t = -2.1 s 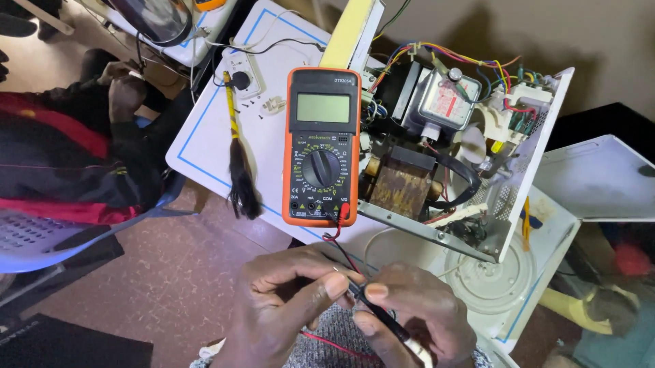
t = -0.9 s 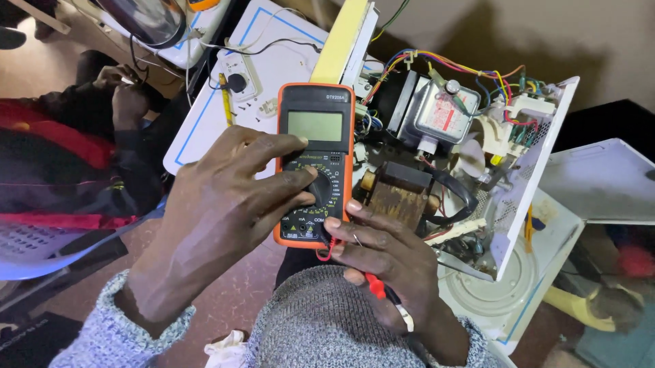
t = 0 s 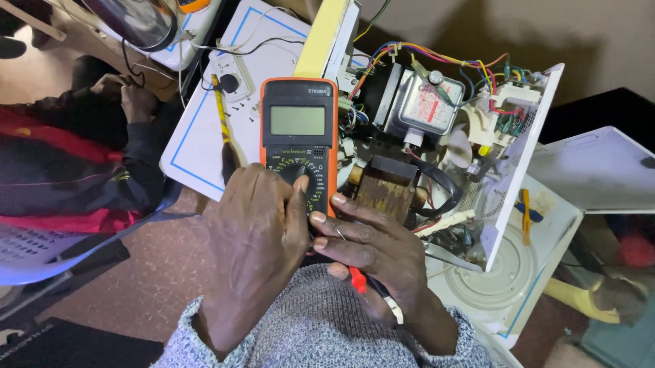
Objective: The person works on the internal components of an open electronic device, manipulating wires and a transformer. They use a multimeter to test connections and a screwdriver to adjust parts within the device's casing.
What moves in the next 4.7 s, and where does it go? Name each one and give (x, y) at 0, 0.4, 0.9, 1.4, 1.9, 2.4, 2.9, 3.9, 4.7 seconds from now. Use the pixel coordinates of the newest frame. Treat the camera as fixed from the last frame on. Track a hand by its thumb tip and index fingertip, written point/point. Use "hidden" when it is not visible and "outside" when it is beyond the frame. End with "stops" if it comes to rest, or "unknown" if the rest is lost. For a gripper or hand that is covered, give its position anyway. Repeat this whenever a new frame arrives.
red test probe with lead: (357, 279) (426, 272) (333, 260) hidden hidden hidden hidden hidden hidden
black test probe with taped lead: (379, 289) (440, 300) (460, 330) outside (303, 290) (263, 257) (259, 260) (269, 271) (271, 268)
left hand: (300, 181)/(285, 206) (355, 273)/(340, 224) (329, 277)/(344, 222) (364, 319)/(372, 320) (256, 266)/(271, 271) (227, 222)/(243, 239) (225, 227)/(241, 245) (240, 237)/(252, 251) (241, 233)/(251, 248)
right hand: (338, 271)/(318, 243) (396, 270)/(395, 233) (479, 337)/(411, 279) (376, 349)/(402, 353) (299, 212)/(318, 191) (286, 184)/(295, 180) (288, 188)/(294, 177) (304, 196)/(289, 170) (288, 204)/(291, 172)

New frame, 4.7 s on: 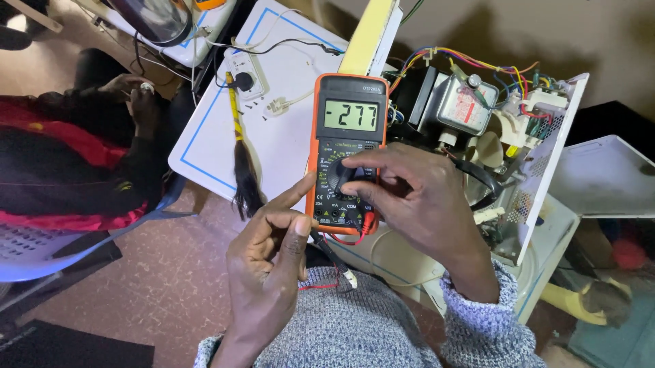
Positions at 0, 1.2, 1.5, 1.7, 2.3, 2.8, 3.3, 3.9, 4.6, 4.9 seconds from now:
red-orange digital multimeter: (346, 153) (349, 155) (349, 155) (349, 155) (349, 155) (349, 155) (349, 155) (338, 145) (354, 118) (361, 121)
red test probe with lead: hidden hidden hidden hidden hidden (470, 331) (481, 240) (393, 210) (391, 181) (427, 202)
black test probe with taped lead: (331, 255) (408, 294) (414, 300) (424, 299) (452, 295) (455, 318) (482, 252) (412, 206) (416, 167) (448, 171)
left hand: (304, 220)/(307, 236) (381, 275)/(387, 274) (387, 280)/(393, 276) (400, 279)/(404, 278) (436, 278)/(436, 283) (480, 307)/(482, 296) (247, 156)/(243, 143) (203, 22)/(191, 12) unknown
right hand: (342, 194)/(344, 163) (414, 307)/(425, 300) (438, 321)/(431, 301) (439, 304)/(443, 303) (456, 300)/(472, 300) (422, 348)/(397, 280) (465, 251)/(450, 238) (378, 198)/(386, 190) (379, 155)/(385, 167) (409, 169)/(403, 189)

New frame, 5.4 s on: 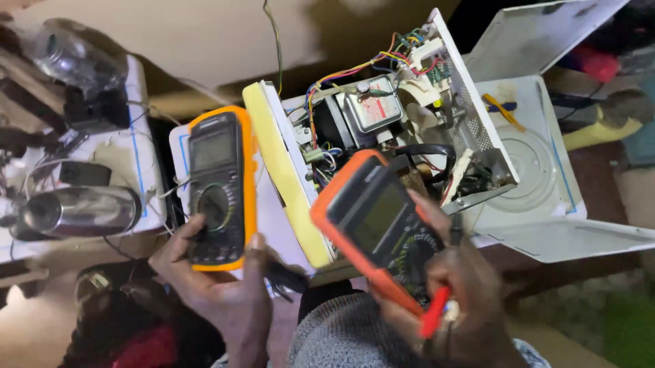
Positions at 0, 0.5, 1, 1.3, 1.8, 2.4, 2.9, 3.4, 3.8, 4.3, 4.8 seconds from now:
red-orange digital multimeter: (387, 233) (492, 250) (393, 325) (396, 306) (432, 321) (404, 329) (400, 334) (264, 296) (294, 251) (253, 252) (253, 252)
yellow-orange digital multimeter: (220, 189) (307, 192) (302, 191) (302, 191) (302, 191) (302, 191) (302, 191) (302, 191) (302, 191) (302, 191) (297, 188)
red test probe with lead: (435, 311) (551, 298) (622, 305) (504, 325) (540, 340) (488, 286) (450, 362) (469, 237) (433, 241) (414, 265) (379, 275)
black test probe with taped lead: (455, 237) (549, 241) (555, 235) (479, 243) (481, 272) (469, 297) (467, 359) (456, 260) (427, 256) (404, 263) (380, 264)
left hand: (252, 236)/(194, 222) (377, 239)/(312, 234) (437, 330)/(393, 245) (444, 324)/(415, 264) (481, 353)/(431, 256) (461, 352)/(399, 265) (429, 349)/(407, 290) (276, 295)/(260, 281) (291, 259)/(282, 246) (270, 252)/(240, 218) (328, 262)/(333, 243)
right hand: (379, 292)/(434, 292) (482, 295)/(536, 295) (526, 290)/(537, 292) (456, 288)/(495, 297) (472, 310)/(520, 323) (467, 329)/(455, 324) (457, 358)/(459, 356) (435, 280)/(430, 275) (387, 272)/(392, 257) (363, 255)/(369, 239) (344, 261)/(346, 248)

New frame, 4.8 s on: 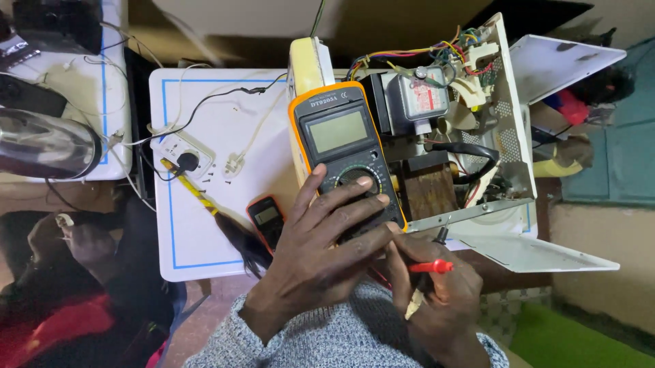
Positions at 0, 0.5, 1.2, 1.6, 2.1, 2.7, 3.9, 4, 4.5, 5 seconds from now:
yellow-orange digital multimeter: (346, 164) (349, 164) (352, 170) (349, 169) (346, 165) (347, 165) (344, 179) stops
red test probe with lead: (430, 267) (474, 225) (525, 237) (501, 232) (465, 206) (451, 185) (464, 187) (467, 186) (431, 172) (418, 166)
black test probe with taped lead: (432, 256) (463, 248) (496, 247) (483, 251) (460, 235) (450, 214) hidden hidden (458, 201) (450, 197)
left hand: (383, 246)/(393, 227) (386, 239)/(390, 229) (394, 242)/(388, 230) (388, 243)/(382, 233) (379, 240)/(376, 232) (376, 227)/(381, 213) (343, 205)/(298, 164) (345, 197)/(302, 156) (351, 193)/(305, 150) (351, 192)/(306, 151)
right hand: (390, 247)/(396, 234) (430, 229)/(422, 241) (421, 246)/(470, 251) (406, 238)/(459, 255) (391, 225)/(438, 240) (391, 221)/(432, 223) (472, 205)/(450, 170) (474, 209)/(453, 156) (414, 164)/(405, 165) (397, 158)/(394, 163)

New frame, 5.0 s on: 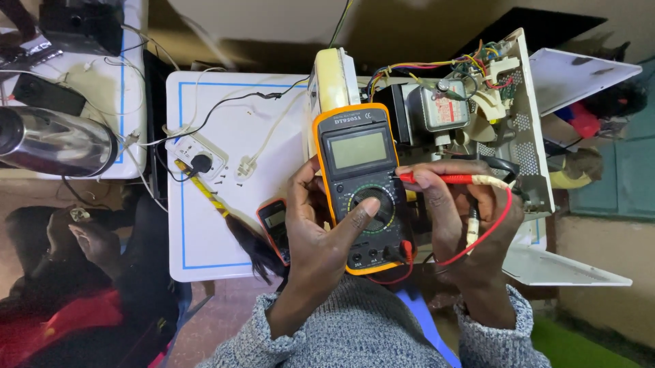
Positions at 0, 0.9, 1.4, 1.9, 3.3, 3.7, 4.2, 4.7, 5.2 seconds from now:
red test probe with lead: (442, 179) (445, 182) (498, 208) (542, 310) hidden (497, 319) (480, 309) (480, 278) (479, 245)
black test probe with taped lead: (474, 212) (475, 212) (538, 236) (585, 301) (588, 338) (564, 339) (543, 320) (589, 286) (594, 249)
left hand: (373, 203)/(328, 159) (374, 201)/(330, 158) (358, 205)/(306, 161) (477, 300)/(457, 284) (529, 304)/(526, 301) (496, 300)/(484, 309) (486, 287)/(473, 296) (515, 264)/(503, 278) (524, 249)/(517, 262)
right hand: (421, 171)/(417, 175) (428, 172)/(413, 179) (501, 202)/(485, 197) (521, 296)/(514, 274) (556, 325)/(576, 323) (544, 334)/(542, 323) (518, 312)/(527, 302) (559, 284)/(568, 271) (570, 254)/(581, 244)

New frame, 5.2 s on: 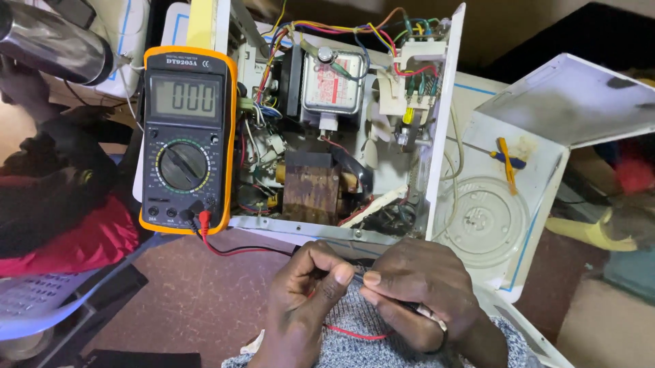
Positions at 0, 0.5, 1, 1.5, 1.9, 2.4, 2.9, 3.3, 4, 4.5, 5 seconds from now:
red test probe with lead: (278, 242) (280, 201) (286, 177) (261, 262) (251, 264) (247, 262) (244, 260) (241, 259) (241, 261) (242, 263) hidden
black test probe with taped lead: (389, 292) (430, 186) (391, 155) (380, 143) (304, 159) (308, 161) (305, 159) (302, 166) (291, 152) (292, 151) (303, 157)
left hand: (348, 268)/(343, 280) (326, 187)/(309, 166) (319, 160)/(302, 137) (305, 228)/(293, 227) (290, 245)/(265, 231) (281, 242)/(261, 229) (282, 241)/(269, 233) (280, 243)/(267, 235) (282, 244)/(268, 238) (283, 245)/(264, 238) (232, 197)/(126, 152)
right hand: (368, 289)/(366, 280) (386, 190)/(397, 169) (359, 163)/(361, 134) (353, 168)/(353, 135) (286, 161)/(292, 149) (321, 154)/(289, 143) (300, 149)/(289, 144) (278, 165)/(289, 141) (268, 154)/(277, 142) (268, 155)/(276, 143) (286, 167)/(286, 143)

